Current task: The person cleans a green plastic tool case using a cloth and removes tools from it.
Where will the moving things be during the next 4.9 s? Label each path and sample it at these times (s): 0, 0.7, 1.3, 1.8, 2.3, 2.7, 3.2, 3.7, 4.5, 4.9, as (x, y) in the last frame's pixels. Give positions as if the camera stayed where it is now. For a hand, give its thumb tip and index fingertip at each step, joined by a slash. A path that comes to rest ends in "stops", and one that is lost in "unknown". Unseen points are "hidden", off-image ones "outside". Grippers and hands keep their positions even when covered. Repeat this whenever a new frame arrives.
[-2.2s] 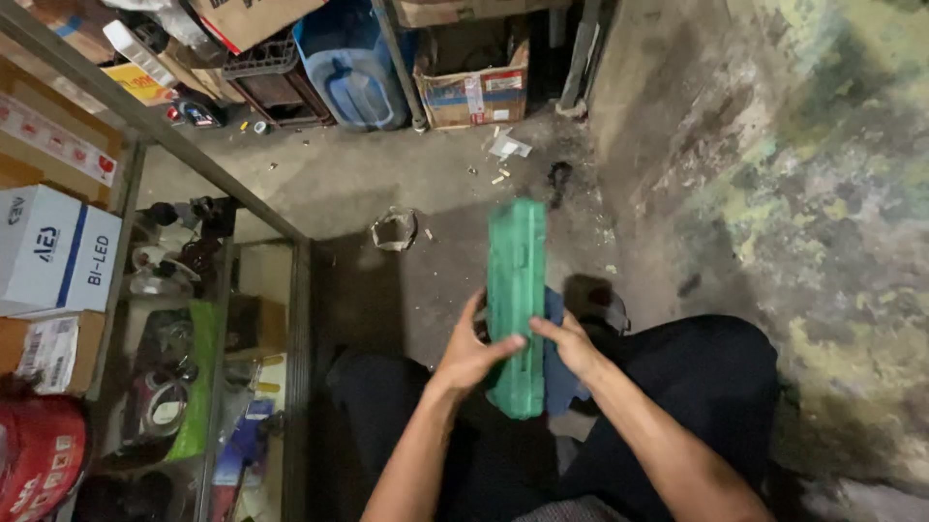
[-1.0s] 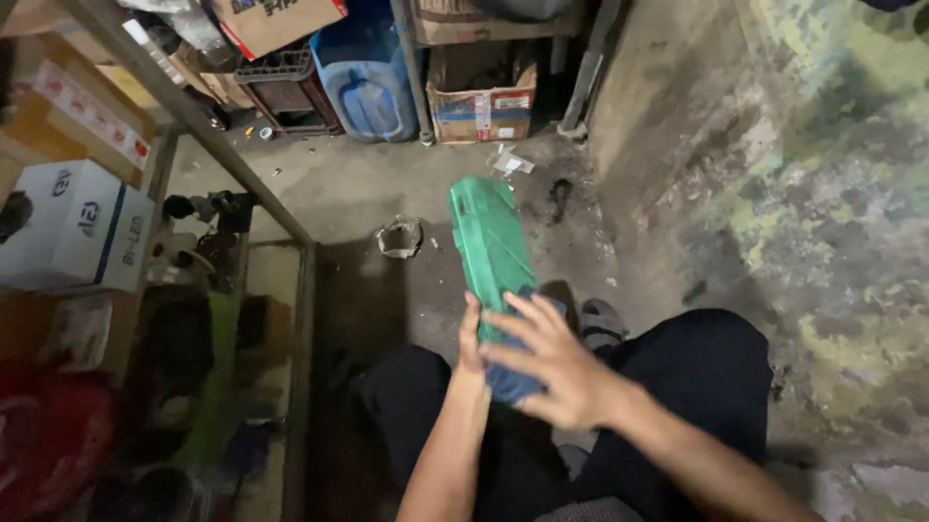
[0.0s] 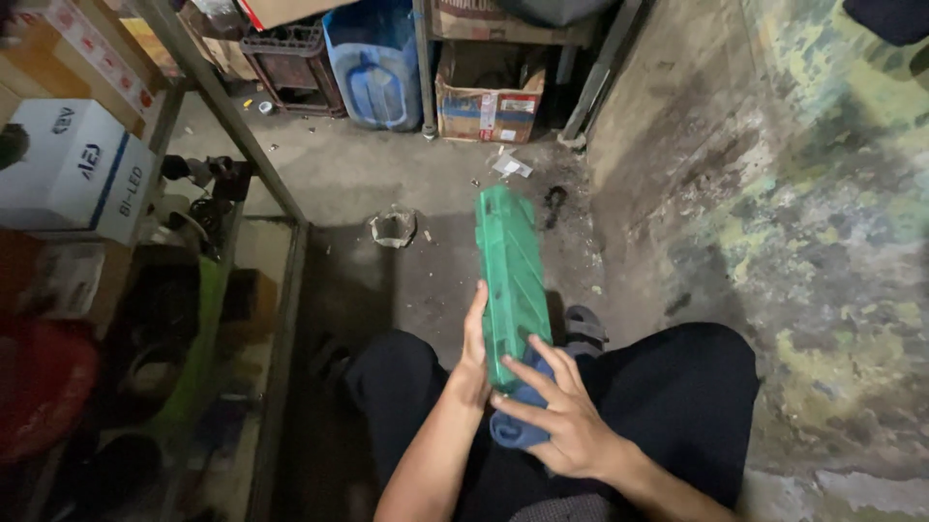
green plastic tool case: (512, 287) (526, 314) (516, 302) (497, 291) (502, 303) (484, 316) (480, 302) (501, 325) (515, 340) (492, 336)
dark blue cloth: (520, 413) (590, 200) (557, 218) (564, 247) (550, 239) (530, 247) (528, 282) (542, 279) (553, 250) (525, 316)
left hand: (478, 283)/(523, 285) (499, 311)/(531, 322) (517, 348)/(499, 281) (513, 315)/(470, 295) (512, 325)/(479, 295) (453, 299)/(458, 295) (431, 278)/(456, 275) (463, 285)/(490, 289) (506, 307)/(528, 320) (476, 300)/(502, 300)
right hand: (508, 439)/(495, 402) (601, 190)/(582, 172) (539, 250)/(535, 216) (540, 220)/(532, 235) (539, 253)/(533, 256) (529, 246)/(538, 204) (525, 274)/(523, 246) (548, 253)/(520, 245) (564, 233)/(566, 211) (518, 312)/(517, 267)

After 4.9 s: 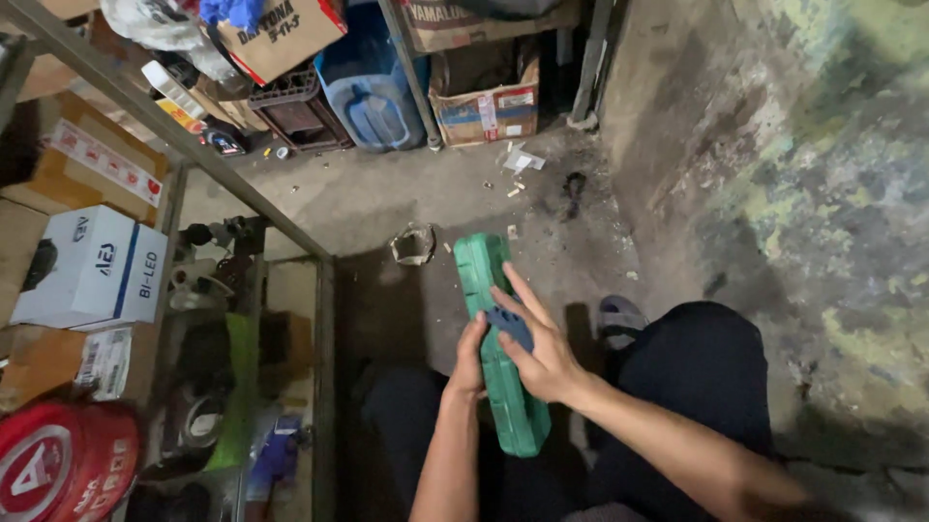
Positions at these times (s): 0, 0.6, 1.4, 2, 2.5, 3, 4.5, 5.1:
green plastic tool case: (501, 345) (534, 356) (538, 374) (535, 351) (496, 332) (481, 337) (511, 347) (521, 346)
dark blue cloth: (511, 328) (605, 256) (595, 296) (577, 283) (531, 322) (548, 368) (508, 308) (494, 303)
left hand: (477, 314)/(506, 307) (530, 373)/(537, 326) (532, 394)/(545, 337) (521, 340)/(518, 321) (453, 316)/(468, 309) (437, 315)/(458, 308) (464, 309)/(503, 302) (477, 314)/(518, 305)
right hand: (503, 325)/(497, 280) (631, 221)/(606, 218) (582, 260)/(553, 270) (580, 265)/(571, 262) (538, 294)/(527, 313) (546, 341)/(542, 353) (502, 290)/(483, 276) (489, 287)/(477, 263)

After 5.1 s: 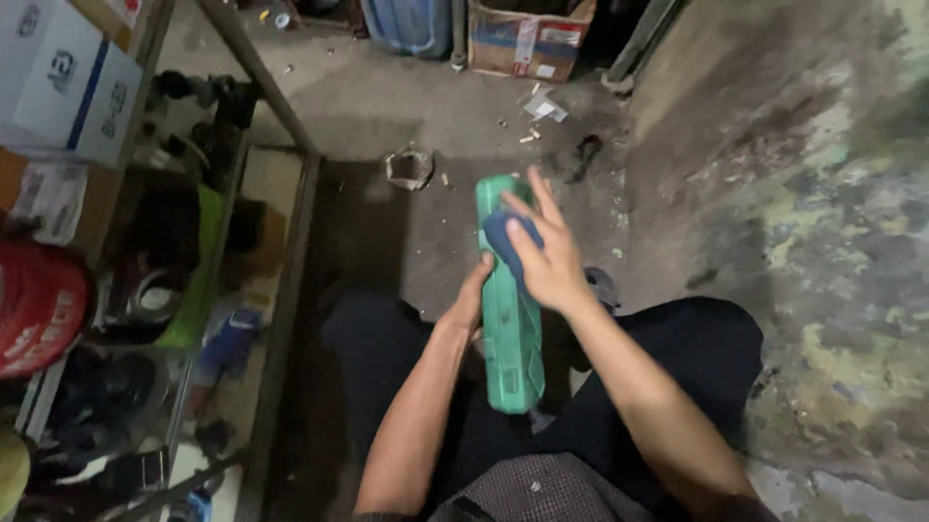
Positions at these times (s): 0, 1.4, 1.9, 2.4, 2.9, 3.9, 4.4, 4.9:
green plastic tool case: (509, 296) (471, 256) (521, 249) (543, 287) (514, 201) (705, 143) (706, 158) (649, 127)
dark blue cloth: (511, 244) (584, 316) (551, 337) (617, 221) (631, 243) (696, 212) (698, 223) (647, 271)
left hand: (476, 250)/(518, 254) (404, 249)/(448, 198) (501, 239)/(508, 225) (521, 270)/(560, 280) (491, 226)/(588, 231) (511, 401)/(527, 395) (534, 444)/(558, 424) (524, 320)/(530, 227)
right hand: (512, 225)/(506, 194) (594, 277)/(567, 264) (548, 327)/(554, 294) (653, 191)/(625, 156) (667, 193)/(617, 174) (764, 161)/(692, 147) (782, 174)/(685, 147) (714, 202)/(636, 171)

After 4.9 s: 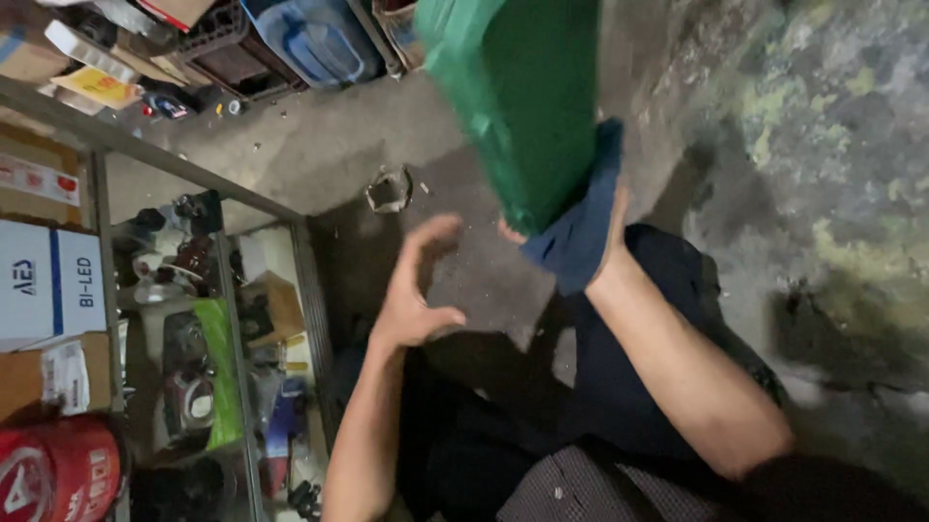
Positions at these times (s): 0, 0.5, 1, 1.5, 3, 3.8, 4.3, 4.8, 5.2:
green plastic tool case: (520, 87) (379, 213) (495, 261) (501, 274) (472, 282) (427, 239) (400, 224) (373, 242) (356, 260)
dark blue cloth: (584, 225) (466, 297) (503, 224) (489, 216) (524, 217) (493, 273) (500, 272) (498, 275) (485, 278)
left hand: (471, 322)/(452, 229) (361, 268)/(402, 224) (448, 254)/(506, 240) (459, 264)/(503, 253) (425, 275)/(490, 266) (387, 237)/(409, 230) (359, 228)/(393, 216) (329, 271)/(356, 227) (332, 255)/(353, 210)
right hand: (616, 130)/(532, 133) (458, 283)/(462, 232) (500, 190)/(513, 159) (476, 240)/(466, 204) (501, 180)/(488, 171) (481, 227)/(474, 231) (479, 240)/(477, 233) (497, 224)/(462, 230) (462, 273)/(451, 256)

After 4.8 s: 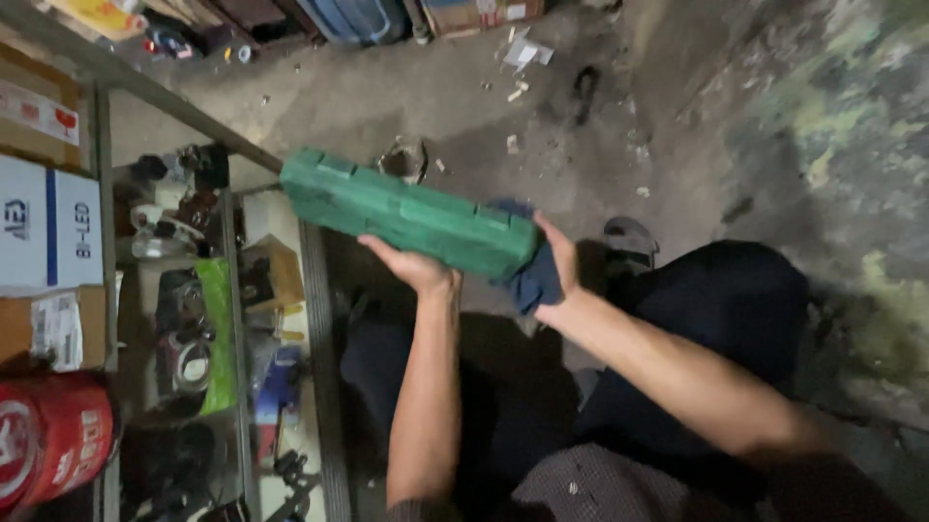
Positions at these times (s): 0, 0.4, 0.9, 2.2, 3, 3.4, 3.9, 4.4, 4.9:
green plastic tool case: (409, 216) (392, 233) (419, 219) (534, 317) (535, 259) (530, 258) (529, 258) (519, 254) (520, 258)
dark blue cloth: (534, 264) (522, 265) (529, 240) (626, 195) (600, 197) (590, 204) (576, 213) (575, 213) (563, 220)
left hand: (361, 241)/(391, 197) (370, 226)/(393, 181) (399, 222)/(415, 207) (490, 297)/(527, 309) (519, 281)/(503, 246) (555, 298)/(486, 226) (541, 292)/(498, 228) (548, 294)/(473, 227) (537, 286)/(485, 225)
right hand: (540, 211)/(502, 213) (501, 259)/(488, 239) (501, 247)/(516, 192) (626, 174)/(588, 147) (577, 180)/(589, 161) (588, 172)/(571, 170) (552, 209)/(562, 177) (541, 213)/(567, 175) (572, 182)/(552, 187)

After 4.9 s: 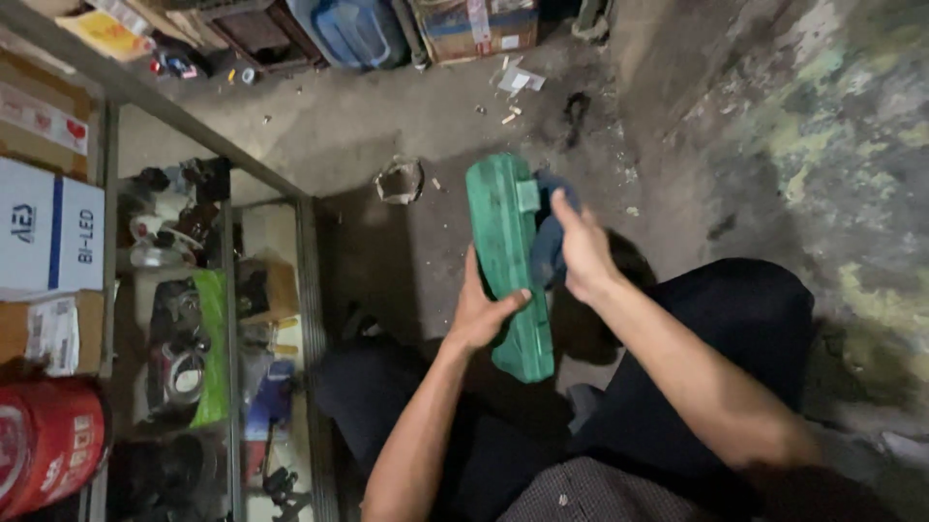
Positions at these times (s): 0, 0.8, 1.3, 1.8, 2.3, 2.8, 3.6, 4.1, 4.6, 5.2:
green plastic tool case: (509, 265) (489, 241) (480, 249) (423, 225) (419, 225) (404, 236) (470, 239) (471, 236) (473, 241) (491, 253)
dark blue cloth: (552, 229) (560, 244) (527, 212) (526, 283) (525, 274) (516, 259) (541, 285) (562, 271) (571, 287) (550, 302)
left hand: (527, 293)/(476, 233) (520, 282)/(438, 225) (513, 272)/(438, 224) (461, 244)/(387, 229) (459, 243)/(376, 233) (426, 239)/(367, 238) (483, 265)/(433, 222) (415, 263)/(446, 237) (375, 270)/(421, 225) (430, 328)/(461, 281)
right hand: (560, 192)/(541, 198) (535, 200)/(550, 203) (512, 218)/(519, 197) (499, 284)/(502, 252) (501, 279)/(510, 241) (508, 269)/(514, 253) (504, 269)/(504, 246) (536, 240)/(522, 230) (550, 235)/(517, 247) (539, 257)/(525, 263)

